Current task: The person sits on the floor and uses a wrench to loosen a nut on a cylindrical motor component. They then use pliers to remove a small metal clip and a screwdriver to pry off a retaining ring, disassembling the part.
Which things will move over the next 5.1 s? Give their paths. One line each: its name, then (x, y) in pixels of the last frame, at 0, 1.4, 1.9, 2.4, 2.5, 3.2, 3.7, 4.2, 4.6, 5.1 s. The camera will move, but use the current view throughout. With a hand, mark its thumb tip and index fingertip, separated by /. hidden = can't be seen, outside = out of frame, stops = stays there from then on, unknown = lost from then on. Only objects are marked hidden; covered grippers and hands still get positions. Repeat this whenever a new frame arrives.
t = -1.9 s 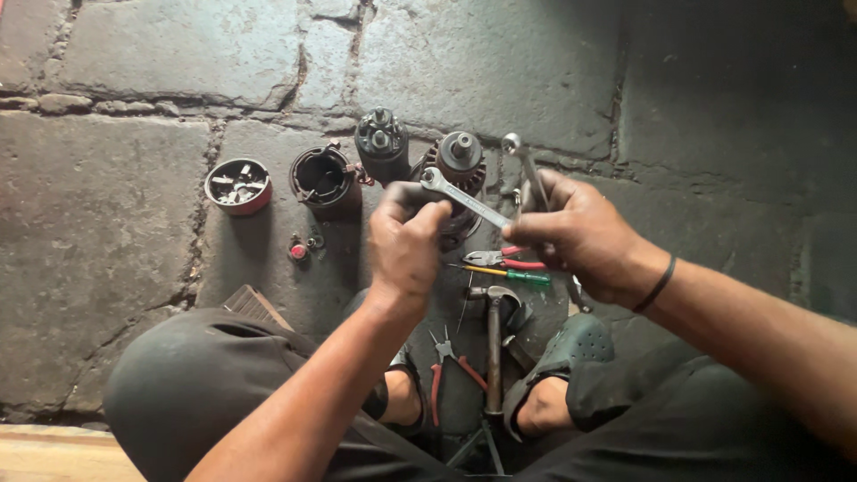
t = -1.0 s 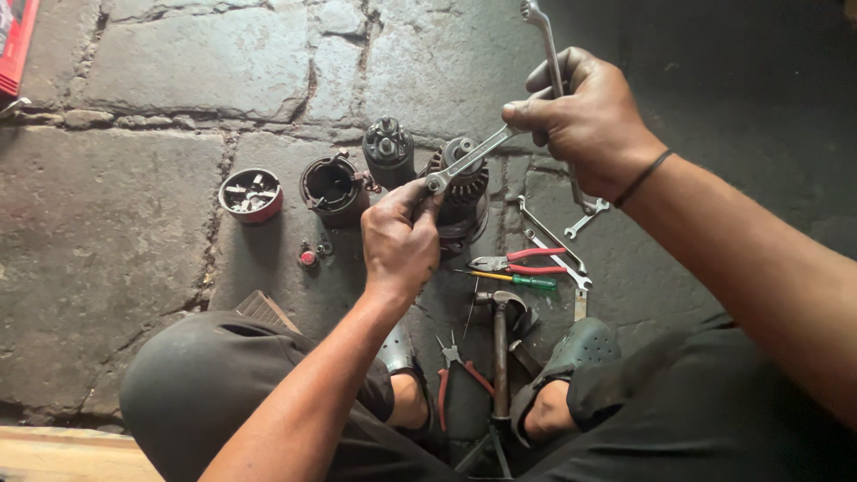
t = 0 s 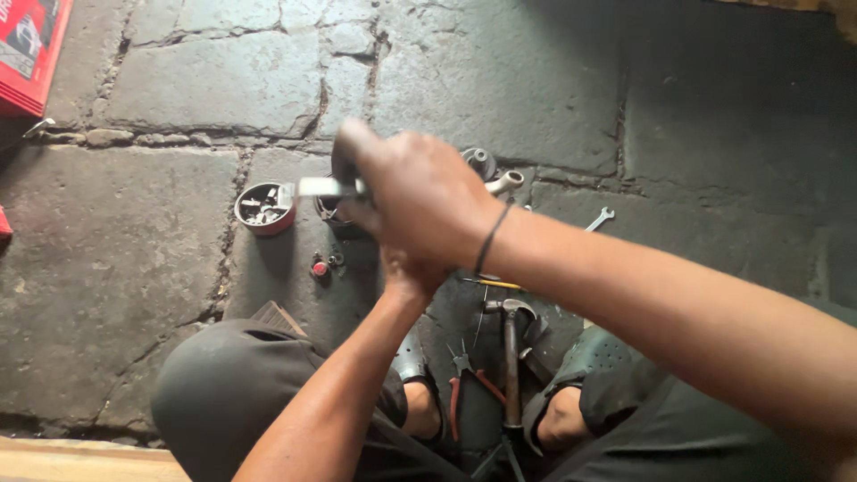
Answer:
silver open-ended wrench: (335, 189) (481, 213) (486, 215) (488, 218) (492, 218) (494, 168) (460, 145) (425, 232) (495, 177) (431, 153)
silver offset ring spanner: (462, 195) (541, 208) (559, 284) (562, 302) (558, 310) stops
left hand: (445, 226)/(445, 216) (454, 200)/(458, 204) (455, 202)/(454, 204) (460, 202)/(460, 205) (461, 203)/(462, 205) (462, 208)/(465, 201) (452, 213)/(461, 200) (456, 216)/(458, 192) (453, 202)/(455, 197) (458, 214)/(458, 207)
right hand: (348, 206)/(355, 164) (524, 217)/(533, 215) (540, 273)/(540, 268) (561, 290)/(561, 281) (547, 260)/(547, 250) (529, 152)/(521, 159) (438, 145)/(455, 128) (439, 244)/(411, 223) (498, 170)/(493, 167) (424, 204)/(428, 137)

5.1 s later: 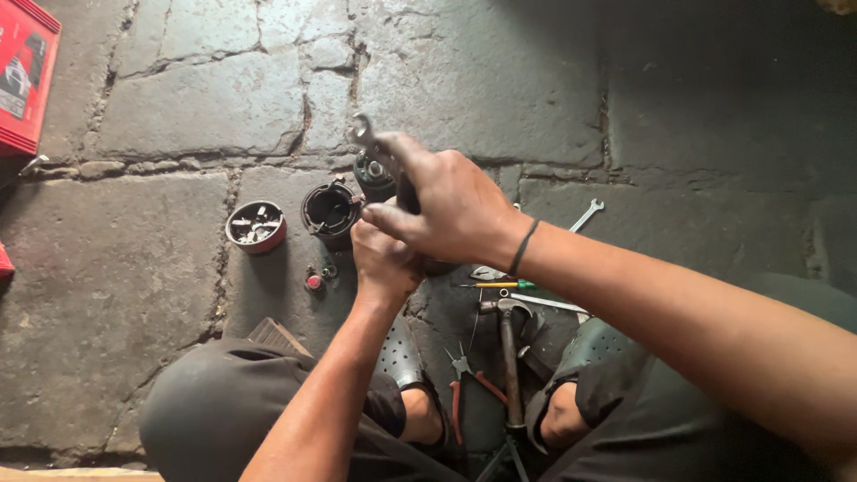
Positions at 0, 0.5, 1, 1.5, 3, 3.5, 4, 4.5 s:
silver open-ended wrench: (386, 161) (452, 198) (454, 186) (421, 143) (447, 159) (382, 167) (405, 229) (486, 133)
left hand: (424, 219)/(424, 211) (413, 207)/(419, 191) (417, 204)/(419, 192) (415, 210)/(419, 195) (422, 203)/(419, 192) (417, 213)/(414, 201) (415, 214)/(413, 201) (426, 200)/(413, 202)
right hand: (381, 213)/(382, 144) (434, 211)/(430, 206) (445, 181)/(441, 182) (402, 159)/(414, 150) (447, 153)/(443, 151) (375, 208)/(385, 160) (397, 240)/(395, 223) (487, 109)/(474, 130)

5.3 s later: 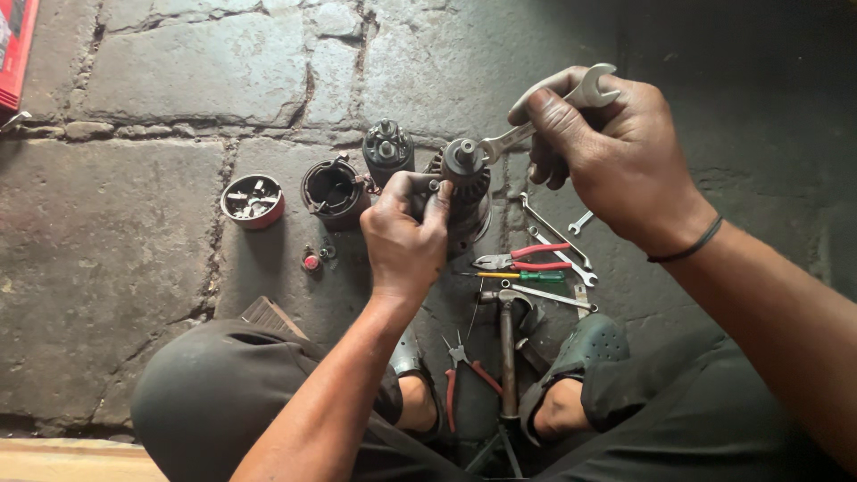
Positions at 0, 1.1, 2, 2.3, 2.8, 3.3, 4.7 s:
silver open-ended wrench: (542, 120) (481, 166) (440, 216) (436, 211) (434, 216) (433, 220) (441, 205)
left hand: (446, 184)/(437, 189) (447, 197)/(439, 183) (439, 213)/(428, 199) (440, 215)/(431, 198) (438, 212)/(431, 200) (448, 217)/(431, 204) (438, 215)/(433, 198)
right hand: (535, 96)/(519, 122) (473, 170)/(467, 157) (450, 231)/(442, 190) (454, 227)/(448, 192) (456, 216)/(446, 193) (457, 222)/(446, 198) (452, 209)/(454, 185)

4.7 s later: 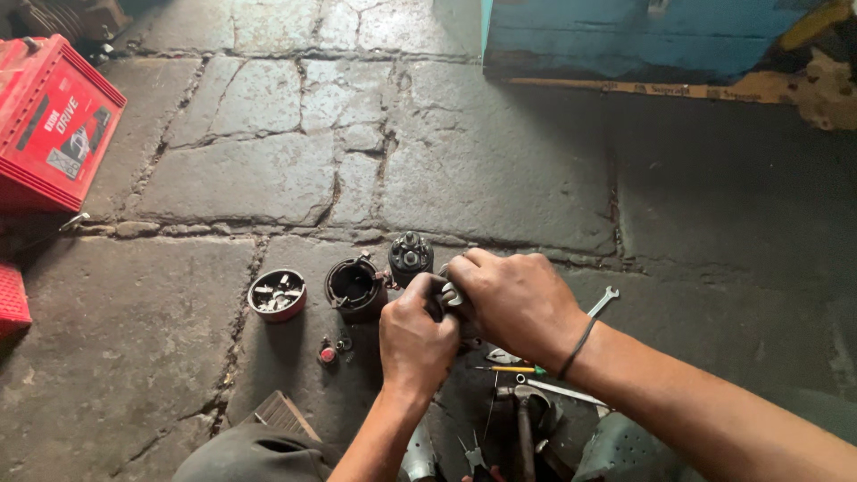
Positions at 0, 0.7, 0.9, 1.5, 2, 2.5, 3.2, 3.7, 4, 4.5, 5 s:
silver open-ended wrench: (450, 296) (448, 294) (451, 288) (451, 301) (461, 297) (519, 234) (519, 253) (518, 257) (519, 259) stops
left hand: (447, 304)/(442, 288) (460, 311)/(442, 277) (447, 303)/(432, 289) (438, 300)/(440, 276) (456, 298)/(436, 285) (467, 302)/(447, 277) (485, 288)/(439, 298) (468, 285)/(442, 294) (466, 288)/(442, 277) (474, 288)/(437, 287) (475, 287)/(438, 280)
right hand: (460, 299)/(461, 278) (456, 304)/(460, 271) (450, 299)/(472, 280) (463, 298)/(454, 277) (478, 291)/(461, 278) (497, 229)/(498, 247) (488, 256)/(513, 270) (488, 260)/(519, 276) (489, 262)/(520, 276) stops

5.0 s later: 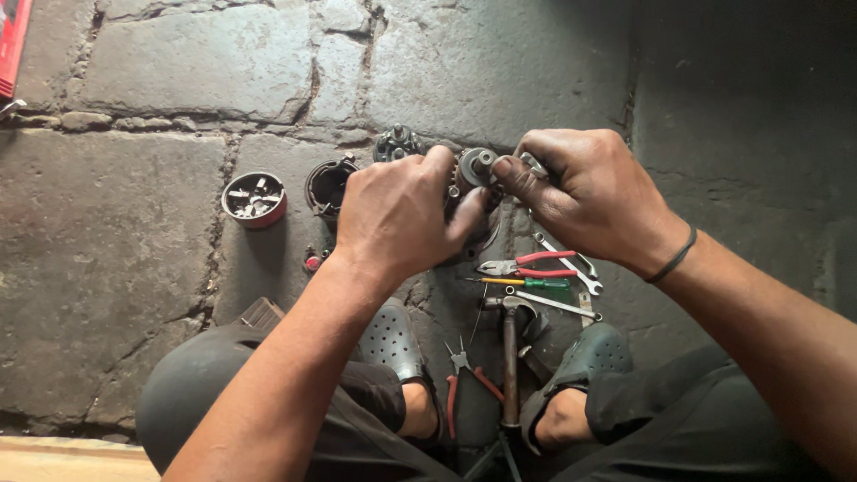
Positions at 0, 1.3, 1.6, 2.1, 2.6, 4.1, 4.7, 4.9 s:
silver open-ended wrench: (530, 166) (536, 167) (542, 169) (539, 179) (550, 187) (538, 187) (605, 196) (621, 198)
left hand: (479, 194)/(436, 185) (482, 159)/(452, 169) (473, 179)/(440, 182) (471, 155)/(435, 173) (493, 165)/(434, 176) (238, 146)/(236, 172) (352, 284)/(350, 281) (344, 270)/(348, 278)
right hand: (496, 170)/(529, 185) (500, 166)/(523, 179) (502, 165)/(536, 177) (497, 172)/(539, 183) (501, 173)/(551, 183) (530, 178)/(565, 180) (696, 242)/(706, 263) (684, 216)/(694, 236)

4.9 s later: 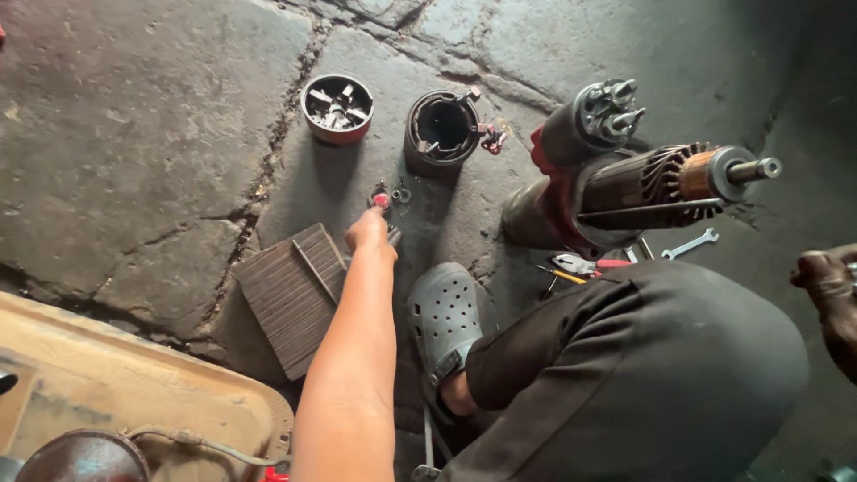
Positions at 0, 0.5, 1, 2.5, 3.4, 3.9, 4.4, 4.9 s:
silver open-ended wrench: (835, 242) (827, 243) (664, 169) (637, 349) stops
red-handled combination pliers: (593, 265) (593, 265) (593, 265) (558, 247) (631, 275) (677, 234) outside outside
left hand: (381, 208)/(382, 217) (370, 200)/(381, 209) (449, 60)/(441, 57) (617, 118)/(558, 137) (619, 113)/(581, 114) (617, 132)/(614, 90) (701, 145)/(704, 106) (738, 47)/(746, 37)
right hand: (805, 254)/(802, 275) (807, 210)/(804, 222) (628, 165)/(639, 179) (568, 266)/(577, 249) (692, 332)/(601, 296) (716, 318)/(674, 311) (854, 226)/outside unknown

